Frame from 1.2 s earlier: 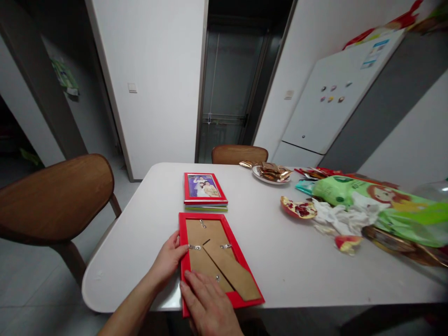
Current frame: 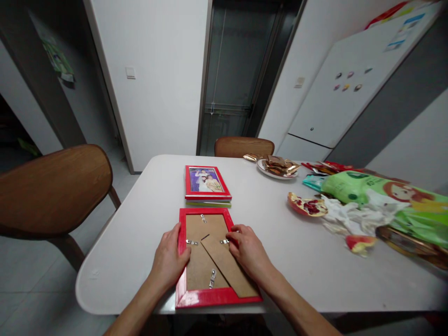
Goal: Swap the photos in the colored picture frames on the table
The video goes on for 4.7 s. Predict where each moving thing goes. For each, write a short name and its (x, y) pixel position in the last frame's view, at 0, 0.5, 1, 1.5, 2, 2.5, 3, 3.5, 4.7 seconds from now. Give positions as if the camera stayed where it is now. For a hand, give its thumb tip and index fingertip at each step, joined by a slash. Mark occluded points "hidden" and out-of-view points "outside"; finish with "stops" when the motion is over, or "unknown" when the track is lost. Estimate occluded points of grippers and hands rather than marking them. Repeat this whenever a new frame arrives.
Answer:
red picture frame: (212, 253) (208, 253) (206, 253) (209, 253) (210, 245) (212, 248) (215, 246) (222, 247) (226, 251)
brown backing board with stand: (212, 251) (212, 251) (212, 251) (212, 251) (212, 251) (211, 245) (159, 247) (148, 247) (134, 254)
photo of couple in red dress and dark suit: hidden hidden hidden hidden hidden hidden (213, 243) (221, 244) (181, 245)
left hand: (185, 245)/(182, 223) (185, 246)/(182, 224) (183, 248)/(182, 224) (184, 244)/(182, 223) (186, 240)/(183, 220) (189, 236)/(185, 223) (153, 237)/(153, 232) (139, 233)/(134, 225) (158, 251)/(151, 224)
right hand: (231, 241)/(225, 239) (198, 243)/(195, 244) (202, 225)/(201, 226) (206, 223)/(201, 219) (211, 268)/(207, 268) (218, 249)/(213, 238) (226, 239)/(225, 226) (243, 237)/(241, 218) (248, 240)/(246, 226)

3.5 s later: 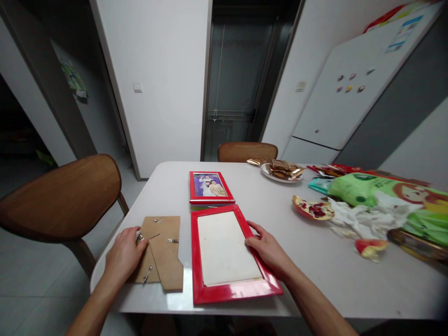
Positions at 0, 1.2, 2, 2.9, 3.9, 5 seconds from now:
brown backing board with stand: (157, 248) (146, 251) (146, 251) (146, 251) (146, 251) (174, 245)
photo of couple in red dress and dark suit: (225, 246) (187, 247) (188, 250) (234, 251) (227, 251) (230, 249)
left hand: (148, 236)/(143, 228) (165, 252)/(159, 227) (189, 292)/(199, 254) (208, 262)/(198, 236) (227, 299)/(223, 271) (175, 287)/(171, 253)
right hand: (247, 240)/(245, 221) (251, 243)/(250, 230) (206, 243)/(206, 226) (247, 231)/(241, 217) (236, 233)/(240, 227) (203, 277)/(194, 252)

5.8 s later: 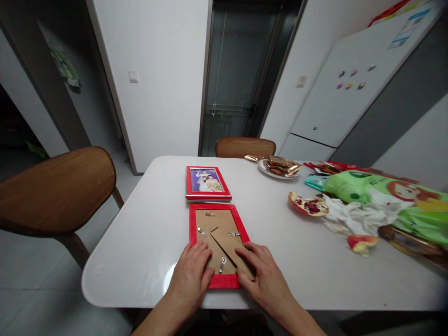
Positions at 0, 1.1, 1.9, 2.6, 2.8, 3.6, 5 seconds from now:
red picture frame: (219, 242) (219, 241) (218, 243) (218, 242) (219, 243) (241, 240) (271, 231)
brown backing board with stand: (219, 241) (217, 241) (217, 241) (217, 241) (217, 241) (240, 239) hidden
left hand: (211, 269)/(214, 254) (213, 290)/(209, 277) (213, 293)/(210, 278) (213, 292)/(209, 277) (212, 292)/(209, 277) (226, 285)/(217, 281) (235, 239)/(229, 225)
right hand: (241, 268)/(235, 251) (240, 239)/(233, 237) (210, 242)/(202, 237) (210, 217)/(208, 217) (211, 211)/(213, 214) unknown

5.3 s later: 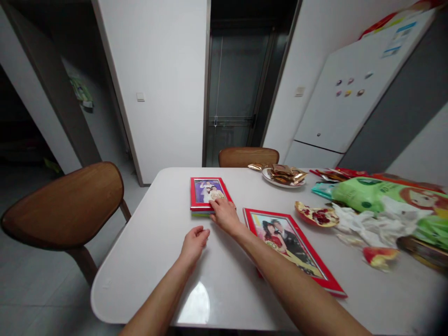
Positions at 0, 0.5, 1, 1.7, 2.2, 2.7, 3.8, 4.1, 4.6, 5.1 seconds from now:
red picture frame: (211, 192) (207, 204) (215, 219) (207, 267) (209, 267) (207, 267) (208, 268) (207, 266) (207, 266) (212, 276)
brown backing board with stand: hidden hidden hidden (205, 266) (207, 266) (205, 265) (205, 265) (205, 265) (205, 264) (183, 254)
purple wedding photo with cream back: (210, 191) (207, 202) hidden hidden hidden hidden hidden hidden hidden hidden
left hand: (208, 228)/(206, 227) (195, 217)/(197, 219) (205, 252)/(205, 230) (222, 320)/(235, 292) (180, 270)/(179, 247) (180, 270)/(180, 247) (179, 270)/(179, 247) (179, 271)/(178, 248) (179, 270)/(177, 248) (165, 248)/(168, 245)
right hand: (212, 213)/(210, 202) (207, 231)/(204, 219) (227, 226)/(222, 212) (232, 260)/(226, 242) (229, 258)/(224, 246) (207, 252)/(204, 247) (207, 267)/(197, 260) (202, 292)/(198, 291) (208, 273)/(203, 255) (209, 258)/(207, 241)

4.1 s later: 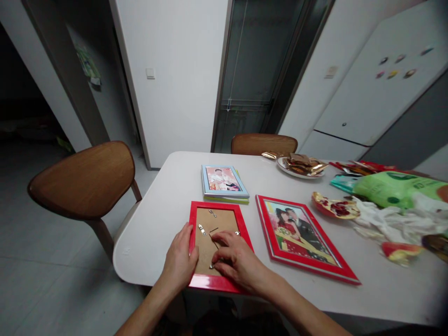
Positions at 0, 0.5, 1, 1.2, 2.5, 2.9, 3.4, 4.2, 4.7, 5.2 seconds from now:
red picture frame: (221, 244) (221, 244) (228, 252) (225, 245) (228, 239) (228, 243) stops
brown backing board with stand: (220, 242) (220, 242) (200, 231) (171, 232) (154, 236) stops
purple wedding photo with cream back: hidden hidden hidden (223, 240) (194, 224) (191, 233) (193, 234) (223, 231) (228, 236) (226, 237)
left hand: (193, 245)/(192, 225) (194, 245)/(191, 226) (183, 223)/(184, 221) (160, 226)/(160, 224) (184, 239)/(177, 214) (163, 251)/(160, 234) (180, 260)/(183, 236) (205, 236)/(196, 218) (214, 262)/(214, 238) (218, 267)/(220, 246)
right hand: (217, 265)/(213, 264) (222, 249)/(217, 234) (227, 236)/(223, 221) (243, 234)/(242, 221) (246, 225)/(248, 206) (248, 232)/(248, 218) (219, 231)/(217, 215) (240, 228)/(235, 211) (244, 227)/(232, 215) (243, 228)/(243, 225)

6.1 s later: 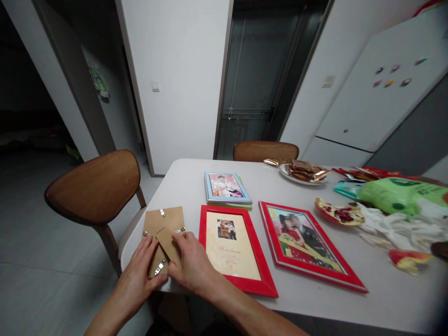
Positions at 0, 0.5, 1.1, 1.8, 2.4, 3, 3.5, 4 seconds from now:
red picture frame: (232, 247) (232, 247) (232, 247) (229, 240) stops
brown backing board with stand: (165, 240) (218, 240) (227, 240) stops
left hand: (162, 269)/(158, 240) (217, 279)/(215, 238) (225, 279)/(221, 248) (227, 286)/(219, 251) (225, 285)/(218, 251) (224, 289)/(219, 265) (223, 289)/(217, 273) (223, 291)/(217, 273)
right hand: (173, 264)/(170, 237) (241, 265)/(231, 241) (246, 258)/(239, 245) (245, 239)/(240, 235) (232, 274)/(222, 269) (217, 238)/(209, 234) (215, 226)/(210, 225) (220, 210)/(222, 212)

